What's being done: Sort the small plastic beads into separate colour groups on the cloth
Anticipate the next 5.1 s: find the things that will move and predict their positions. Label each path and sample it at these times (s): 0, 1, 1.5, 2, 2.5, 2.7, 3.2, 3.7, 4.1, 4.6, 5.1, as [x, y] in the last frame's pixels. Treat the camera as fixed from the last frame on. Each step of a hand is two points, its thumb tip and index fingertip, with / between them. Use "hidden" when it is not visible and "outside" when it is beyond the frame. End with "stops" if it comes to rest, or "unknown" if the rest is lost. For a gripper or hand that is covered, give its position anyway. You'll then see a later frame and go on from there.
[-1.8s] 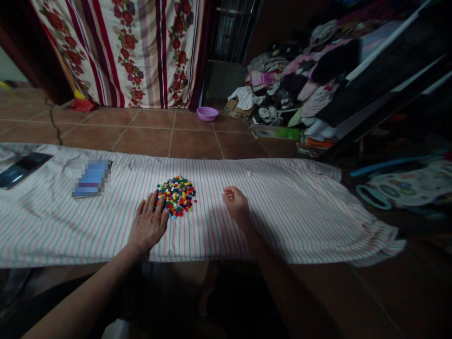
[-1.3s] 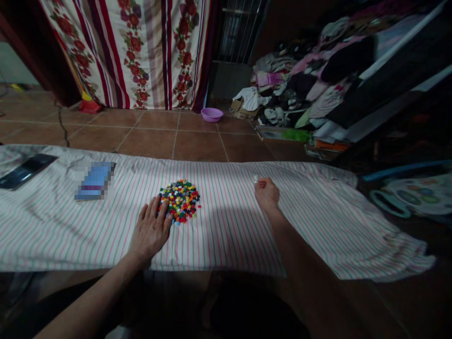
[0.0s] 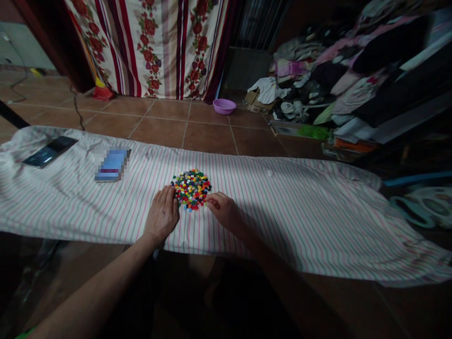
yellow-green bead: [204, 202] [209, 202] [225, 192] [248, 173] [250, 167] stops
red bead: [212, 196] [212, 196] [212, 196] [212, 196] [212, 196] [212, 196] [212, 196] [212, 196] [211, 196] [216, 196] [220, 193]
left hand: [176, 202]/[177, 188] [177, 202]/[177, 191] [178, 202]/[177, 191] [179, 202]/[178, 190] [179, 202]/[179, 190] [179, 202]/[179, 190] [180, 202]/[179, 190] [180, 203]/[179, 188] [186, 209]/[189, 192] [182, 205]/[182, 192] [183, 205]/[184, 192]
right hand: [209, 203]/[205, 203] [212, 206]/[209, 206] [228, 195]/[223, 193] [250, 176]/[245, 173] [250, 169]/[248, 167] [250, 168]/[248, 166] [250, 169]/[246, 166] [224, 181]/[221, 178] [215, 198]/[210, 196] [219, 199]/[214, 199] [223, 197]/[219, 196]

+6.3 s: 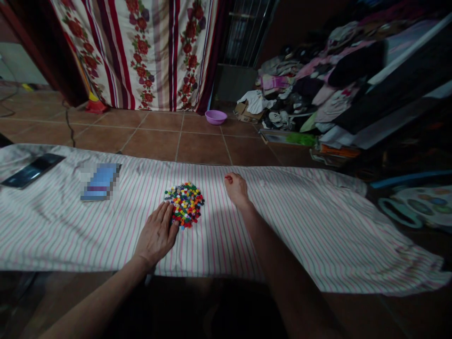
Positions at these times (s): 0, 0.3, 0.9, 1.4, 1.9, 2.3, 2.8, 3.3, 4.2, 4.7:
right hand: [229, 180]/[225, 178] [227, 176]/[224, 176] [224, 176]/[223, 176] [223, 176]/[222, 175] [224, 176]/[223, 176] [226, 177]/[223, 175] [238, 178]/[235, 178] [242, 178]/[237, 177] [201, 218]/[196, 219] [199, 220]/[197, 219]

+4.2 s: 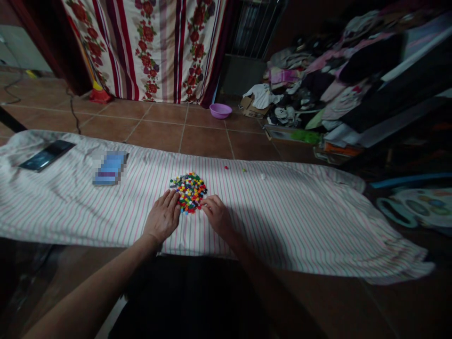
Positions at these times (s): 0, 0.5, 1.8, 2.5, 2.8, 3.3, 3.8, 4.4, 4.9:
red bead: [201, 206] [202, 207] [231, 170] [229, 168] stops
left hand: [179, 207]/[181, 194] [178, 207]/[178, 195] [178, 207]/[179, 195] [178, 207]/[178, 195] [178, 207]/[178, 194] [179, 192]/[181, 183] [200, 182]/[202, 180] [182, 214]/[187, 199] [188, 205]/[194, 190]
right hand: [205, 206]/[200, 206] [202, 207]/[201, 207] [232, 173]/[229, 171] [231, 172]/[226, 167] [231, 173]/[226, 167] [225, 194]/[222, 189] [225, 194]/[219, 192] stops

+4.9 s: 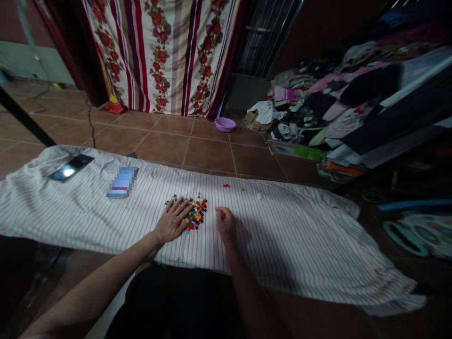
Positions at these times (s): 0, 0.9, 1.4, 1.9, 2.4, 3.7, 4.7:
red bead: hidden hidden hidden hidden hidden [216, 208] [228, 187]
left hand: [188, 220]/[193, 206] [190, 230]/[197, 216] [190, 229]/[195, 214] [191, 235]/[196, 218] [187, 236]/[194, 220] [185, 232]/[191, 216] [186, 231]/[189, 214]
right hand: [220, 213]/[215, 211] [220, 212]/[215, 211] [220, 212]/[215, 211] [220, 212]/[215, 211] [220, 212]/[214, 211] [215, 210]/[215, 209] [228, 188]/[228, 187]

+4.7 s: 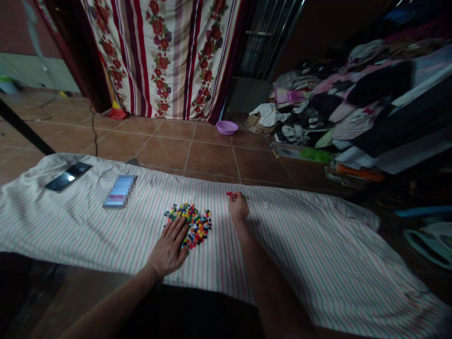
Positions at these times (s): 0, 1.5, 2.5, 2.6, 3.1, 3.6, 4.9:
red bead: hidden hidden hidden hidden [205, 227] [213, 220] [232, 198]
left hand: [185, 247]/[189, 227] [180, 238]/[181, 226] stops
right hand: [231, 197]/[231, 195] [203, 234]/[201, 233] [202, 227]/[200, 227] [203, 227]/[202, 226] [206, 228]/[205, 224] [214, 221]/[212, 218] [231, 199]/[231, 197]

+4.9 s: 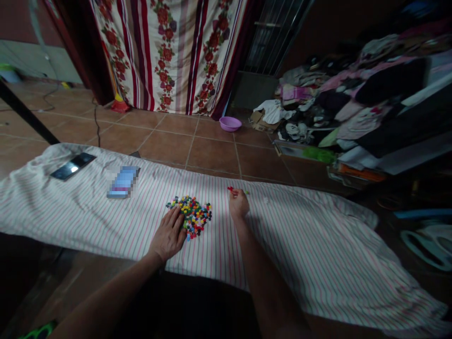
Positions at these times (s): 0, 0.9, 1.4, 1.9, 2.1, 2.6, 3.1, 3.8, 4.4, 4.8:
right hand: [232, 193]/[233, 191] [225, 200]/[224, 198] [200, 218]/[195, 214] [202, 219]/[199, 219] [205, 219]/[202, 217] [217, 215]/[215, 213] [227, 206]/[224, 204] [217, 201]/[213, 201] [231, 194]/[228, 190] [227, 194]/[227, 194]

